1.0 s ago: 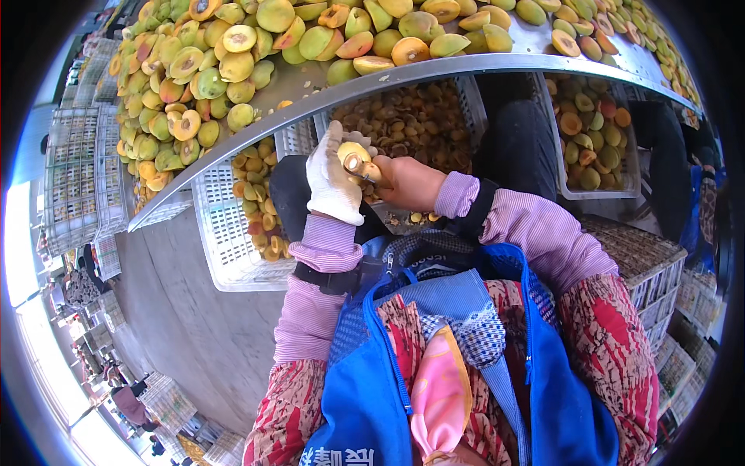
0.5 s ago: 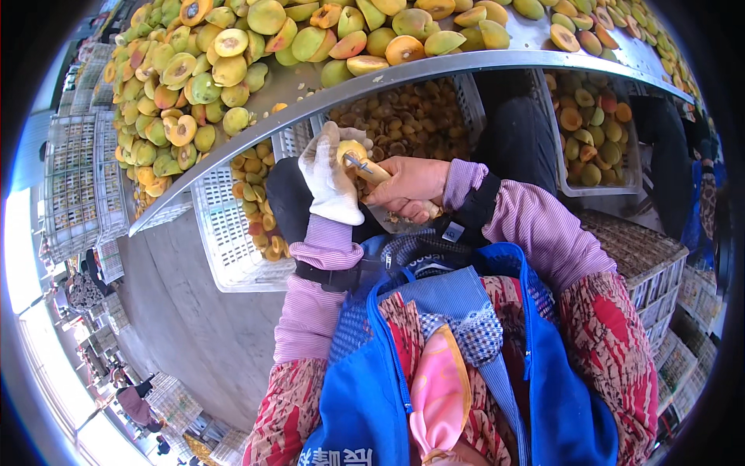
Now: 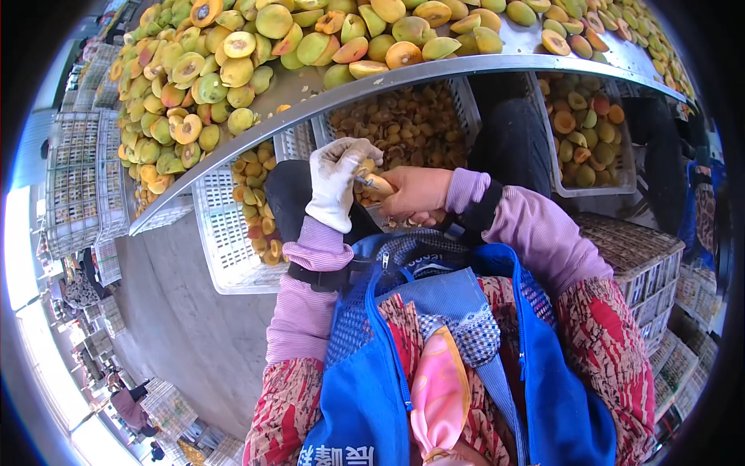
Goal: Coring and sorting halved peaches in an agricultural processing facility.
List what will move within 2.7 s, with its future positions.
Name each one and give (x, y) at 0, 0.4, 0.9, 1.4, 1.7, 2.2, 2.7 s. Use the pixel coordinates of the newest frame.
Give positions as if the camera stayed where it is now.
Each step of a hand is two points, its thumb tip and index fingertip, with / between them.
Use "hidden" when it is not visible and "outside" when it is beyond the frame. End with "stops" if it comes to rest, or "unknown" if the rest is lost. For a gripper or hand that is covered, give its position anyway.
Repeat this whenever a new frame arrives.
wooden-handled coring knife: (377, 184) (382, 185) (397, 125) (390, 147) (381, 148) (357, 157) (354, 160)
yellow peach half: (363, 168) (368, 165) (358, 150) hidden hidden hidden hidden
yellow-green peach half: (241, 121) (241, 121) (241, 121) (241, 121) (233, 115) (337, 145) (335, 147)
left hand: (364, 145)/(370, 149) (362, 138)/(376, 148) (328, 133)/(344, 134) (228, 127)/(211, 126) (233, 110)/(232, 107) (305, 135)/(336, 129) (304, 133)/(332, 128)
right hand: (379, 217)/(386, 207) (384, 220)/(389, 214) (401, 145)/(408, 133) (389, 163)/(398, 147) (373, 166)/(384, 156) (352, 177)/(365, 160) (351, 180)/(362, 163)

